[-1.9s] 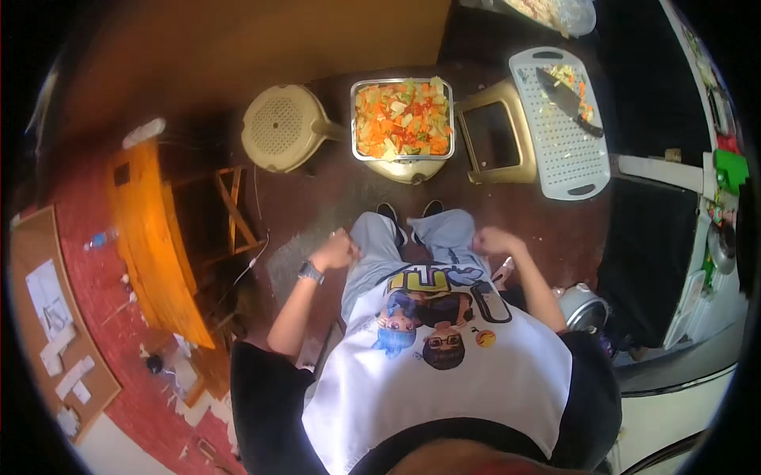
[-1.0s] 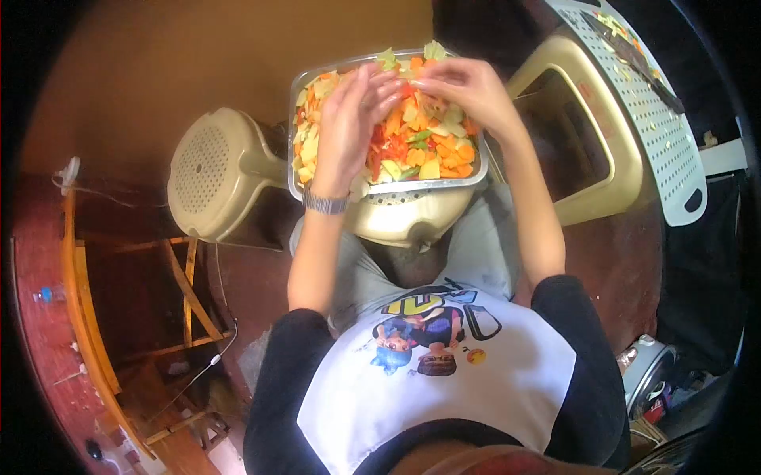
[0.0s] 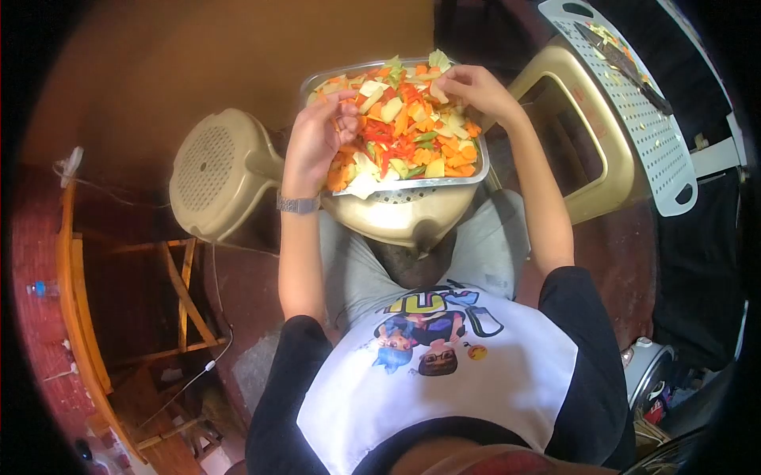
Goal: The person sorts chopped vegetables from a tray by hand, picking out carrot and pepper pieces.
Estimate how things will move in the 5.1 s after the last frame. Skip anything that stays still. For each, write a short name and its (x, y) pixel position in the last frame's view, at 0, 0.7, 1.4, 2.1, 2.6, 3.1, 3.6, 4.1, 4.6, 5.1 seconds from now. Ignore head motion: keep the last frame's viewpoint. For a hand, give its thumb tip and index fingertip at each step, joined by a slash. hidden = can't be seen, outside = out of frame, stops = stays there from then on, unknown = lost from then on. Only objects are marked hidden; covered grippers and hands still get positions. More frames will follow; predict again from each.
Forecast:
left hand: (336, 94)/(352, 92) (299, 103)/(313, 107) (348, 81)/(339, 93) (278, 116)/(286, 113) (327, 145)/(320, 150) (355, 144)/(343, 150) (351, 134)/(344, 144) (292, 116)/(304, 126) (310, 115)/(317, 117) (287, 121)/(305, 117)
right hand: (439, 86)/(441, 91) (459, 106)/(447, 100) (396, 105)/(387, 102) (341, 147)/(332, 137) (352, 139)/(356, 126) (374, 117)/(368, 109) (375, 108)/(372, 100) (363, 124)/(365, 118) (352, 129)/(361, 120) (341, 112)/(346, 108)

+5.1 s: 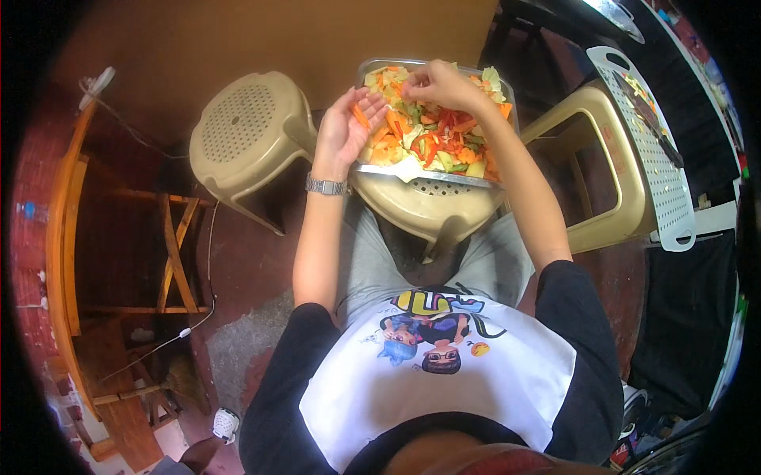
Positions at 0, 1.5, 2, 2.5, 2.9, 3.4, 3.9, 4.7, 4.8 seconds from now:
bunch of carrot and red pepper strips: (360, 116) hidden hidden hidden (359, 94) (362, 84) (343, 87) (361, 103) (354, 104)
left hand: (351, 90)/(368, 91) (353, 88)/(350, 95) (378, 102)/(365, 95) (377, 92)/(366, 93) (363, 68)/(375, 74) (357, 65)/(368, 68) (337, 64)/(345, 73) (360, 75)/(376, 84) (350, 76)/(367, 82)
right hand: (405, 96)/(407, 94) (396, 92)/(393, 84) (444, 73)/(437, 72) (395, 75)/(392, 72) (393, 57)/(391, 53) (374, 60)/(378, 60) (403, 82)/(415, 76) (376, 77)/(385, 79) (386, 77)/(398, 82)

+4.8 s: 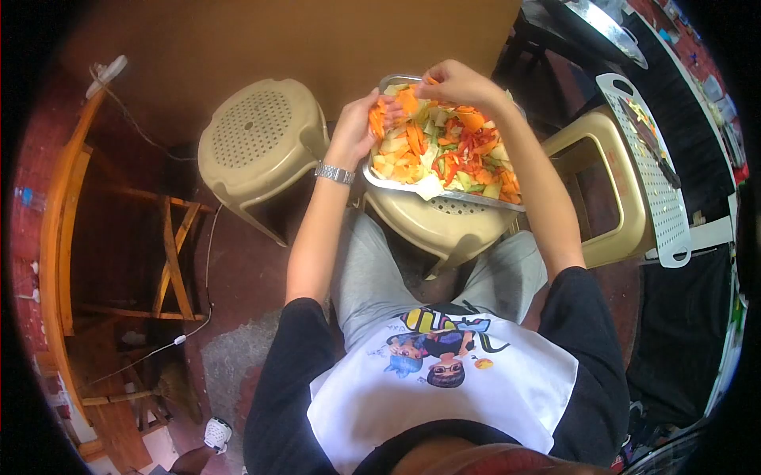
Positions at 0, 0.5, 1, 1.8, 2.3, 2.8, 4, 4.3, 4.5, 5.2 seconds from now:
bunch of carrot and red pepper strips: (378, 119) (375, 115) (372, 114) (364, 125) (369, 114) (360, 115) (355, 126) (377, 121) (387, 116) (345, 141)
left hand: (376, 90)/(392, 98) (367, 90)/(391, 90) (351, 84)/(377, 83) (360, 105)/(365, 97) (371, 80)/(378, 93) (353, 84)/(361, 86) (344, 91)/(357, 98) (375, 82)/(384, 93) (380, 80)/(387, 92) (345, 92)/(354, 110)
right hand: (415, 94)/(425, 101) (389, 73)/(387, 79) (366, 88)/(370, 81) (415, 100)/(410, 93) (421, 85)/(417, 84) (402, 109)/(397, 102) (409, 98)/(411, 99) (411, 92)/(409, 94) (409, 105)/(409, 104) (409, 103)/(414, 104)

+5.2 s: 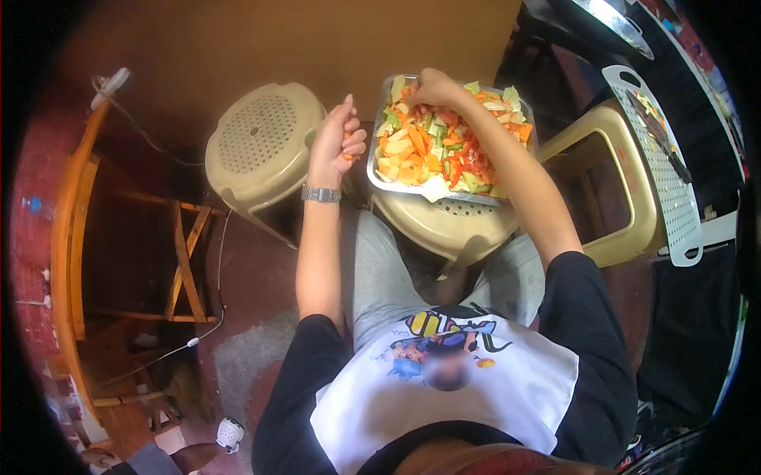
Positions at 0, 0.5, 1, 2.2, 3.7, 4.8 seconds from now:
bunch of carrot and red pepper strips: (348, 145) (399, 98) (372, 121) (420, 121) (379, 132) (355, 142)
left hand: (346, 96)/(356, 114) (423, 92)/(425, 103) (386, 100)/(398, 104) (413, 88)/(428, 91) (372, 99)/(395, 105) (347, 111)/(363, 116)
right hand: (412, 104)/(418, 104) (423, 96)/(422, 95) (439, 90)/(438, 90) (431, 86)/(431, 84) (395, 107)/(407, 104) (390, 105)/(399, 103)

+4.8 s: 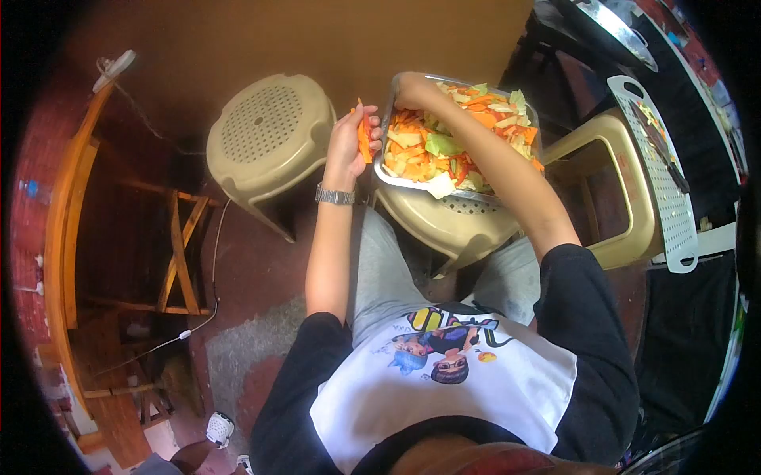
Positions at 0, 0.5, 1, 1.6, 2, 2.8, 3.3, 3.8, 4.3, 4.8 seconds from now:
bunch of carrot and red pepper strips: (364, 135) (361, 131) (383, 115) (379, 133) (380, 136) hidden hidden (428, 140) (420, 136) (427, 141)
left hand: (358, 105)/(373, 110) (355, 103)/(369, 107) (374, 87)/(394, 88) (377, 101)/(386, 108) (379, 107)/(392, 112) (478, 126)/(467, 123) (476, 122)/(461, 122) (459, 104)/(452, 113) (442, 109)/(446, 116) (428, 105)/(436, 110)
right hand: (398, 102)/(407, 100) (397, 100)/(398, 97) (393, 84)/(396, 82) (486, 125)/(483, 113) (484, 132)/(470, 120) (513, 119)/(511, 107) (517, 121)/(519, 112) (483, 140)/(483, 132) (478, 174)/(473, 166) (449, 126)/(456, 123)

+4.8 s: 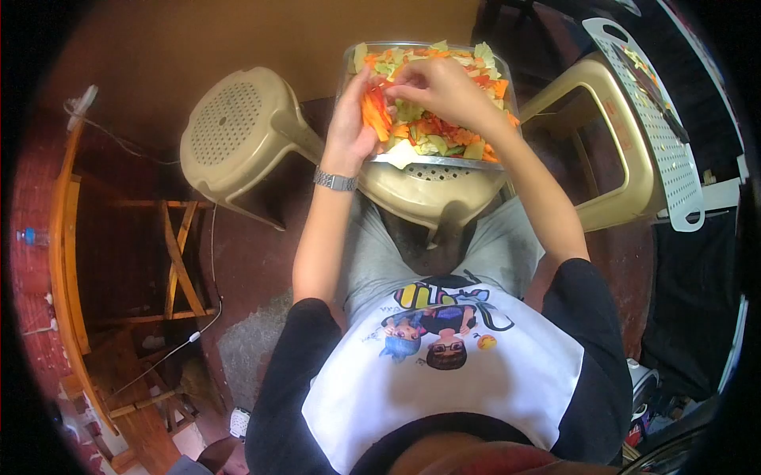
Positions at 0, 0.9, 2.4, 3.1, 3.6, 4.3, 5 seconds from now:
bunch of carrot and red pepper strips: (376, 110) (368, 107) (353, 130) (367, 114) (354, 110) (368, 109) (317, 124)
left hand: (370, 73)/(380, 76) (356, 71)/(367, 71) (364, 93)/(368, 97) (371, 71)/(385, 79) (344, 77)/(366, 73) (358, 70)/(381, 70) (302, 96)/(318, 94)
right hand: (392, 91)/(404, 86) (386, 86)/(394, 81) (431, 98)/(437, 96) (394, 61)/(396, 53) (423, 111)/(416, 103) (404, 79)/(414, 85) (400, 67)/(396, 63)

